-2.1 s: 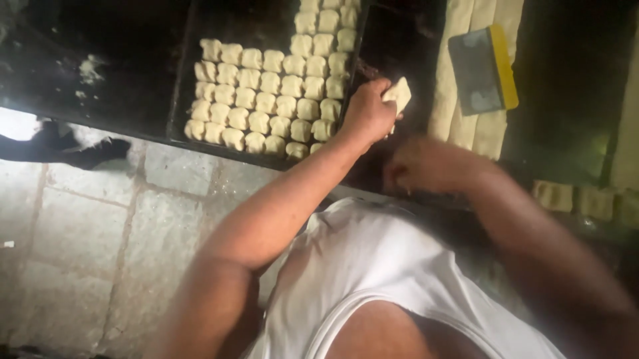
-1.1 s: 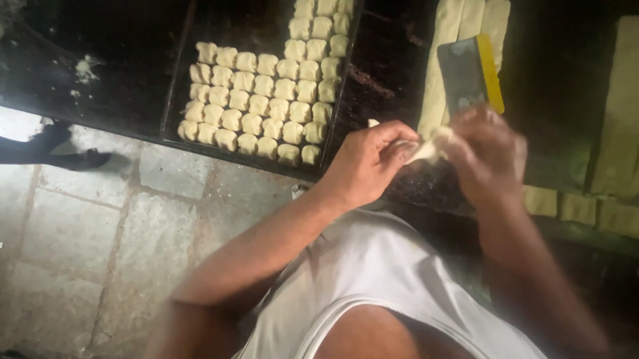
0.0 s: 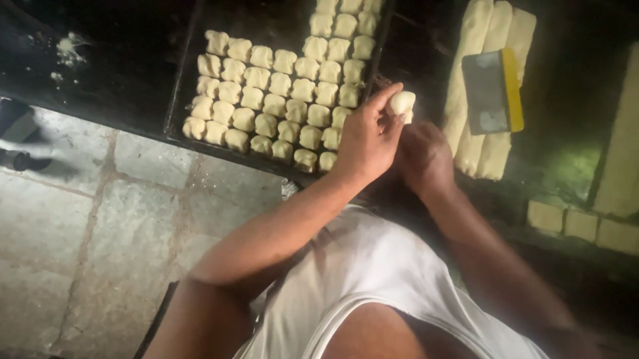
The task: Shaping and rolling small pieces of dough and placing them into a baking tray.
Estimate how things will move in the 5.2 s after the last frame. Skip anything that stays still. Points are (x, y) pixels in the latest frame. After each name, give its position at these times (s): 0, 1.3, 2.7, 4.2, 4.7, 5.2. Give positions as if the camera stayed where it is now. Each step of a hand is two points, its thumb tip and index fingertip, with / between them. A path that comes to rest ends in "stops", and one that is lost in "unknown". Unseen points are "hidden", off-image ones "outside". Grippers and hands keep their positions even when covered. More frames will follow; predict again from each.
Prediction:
small dough piece: (402, 104) (415, 150) (294, 55) (308, 35) stops
small dough piece: (545, 216) (545, 216) (545, 216) (482, 177) (468, 175) (471, 169)
left hand: (405, 116)/(401, 88) (409, 155)/(406, 150) (290, 65)/(289, 48) (462, 185)/(473, 167) (451, 178)/(457, 163) (458, 177)/(457, 166)
right hand: (400, 150)/(401, 138) (422, 148)/(419, 137) (345, 60)/(334, 34) (631, 210)/outside unknown

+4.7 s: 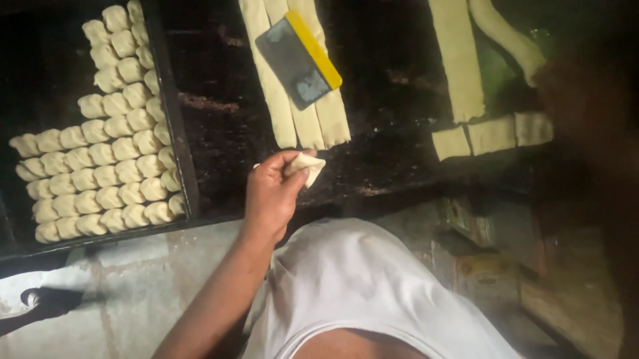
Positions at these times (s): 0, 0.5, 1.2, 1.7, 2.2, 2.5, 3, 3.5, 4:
small dough piece: (306, 168) (279, 172) (222, 205) (226, 211) (218, 215) (203, 227) (165, 233) (239, 160) (169, 160)
long dough strip: (463, 41) (432, 45) stops
left hand: (309, 170)/(309, 152) (303, 172)/(302, 159) (283, 182)/(296, 169) (292, 193)/(281, 188) (262, 196)/(249, 209) (266, 202)/(252, 170) (247, 192)/(253, 171) (188, 184)/(142, 149) (106, 205)/(95, 186)

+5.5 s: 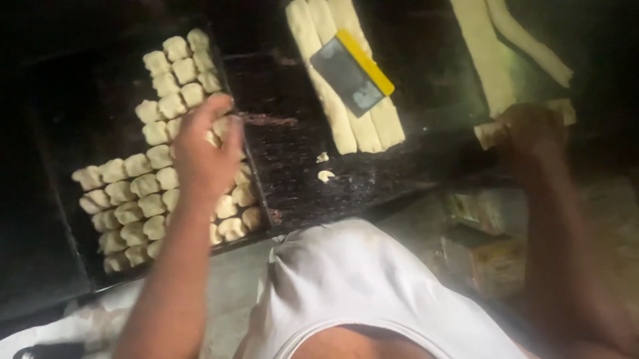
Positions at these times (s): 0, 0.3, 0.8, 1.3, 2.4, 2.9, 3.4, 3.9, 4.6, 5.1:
small dough piece: (490, 134) (406, 160) (359, 149) (327, 154) (309, 174) (313, 186) (272, 188) (268, 162) (117, 90) (117, 93)
long dough strip: (524, 38) (524, 38) (493, 33) (481, 24) stops
left hand: (234, 120)/(227, 101) (388, 167)/(386, 149) (359, 154)/(361, 145) (331, 163)/(329, 142) (305, 172)/(303, 167) (319, 194)/(324, 171) (281, 187)/(282, 172) (169, 199)/(141, 170) (98, 238)/(79, 220) (79, 243)/(70, 234)
right hand: (500, 134)/(503, 117) (436, 163)/(437, 154) (533, 76)/(535, 73) unknown

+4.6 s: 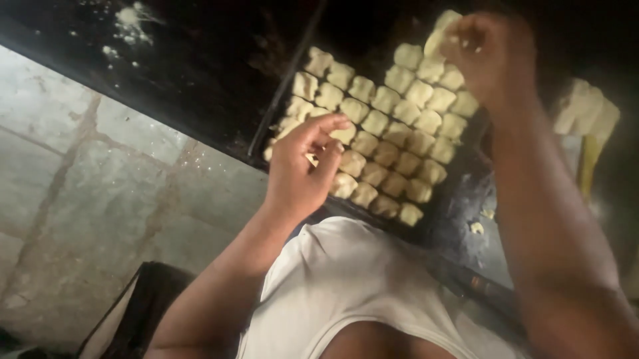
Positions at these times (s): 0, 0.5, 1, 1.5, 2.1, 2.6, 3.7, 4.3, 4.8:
small dough piece: (439, 40) (412, 33) (403, 18) stops
small dough piece: (625, 314) (625, 314) (625, 314) (627, 294) (564, 266) (542, 247) (512, 224) (447, 192) (452, 206)
left hand: (336, 144)/(342, 117) (326, 136)/(327, 123) (400, 149)/(410, 133) (541, 256)/(556, 240) (546, 247)/(544, 248) (515, 241)/(492, 232) (494, 217)/(502, 206) (459, 180)/(460, 127) (420, 172)/(425, 153)
right hand: (445, 52)/(455, 38) (432, 28)/(433, 24) (565, 202)/(568, 194) (615, 303)/(629, 301) (541, 271)/(567, 266) (538, 248)/(544, 242) (490, 243)/(522, 238) (458, 181)/(461, 168) (454, 211)/(451, 192)

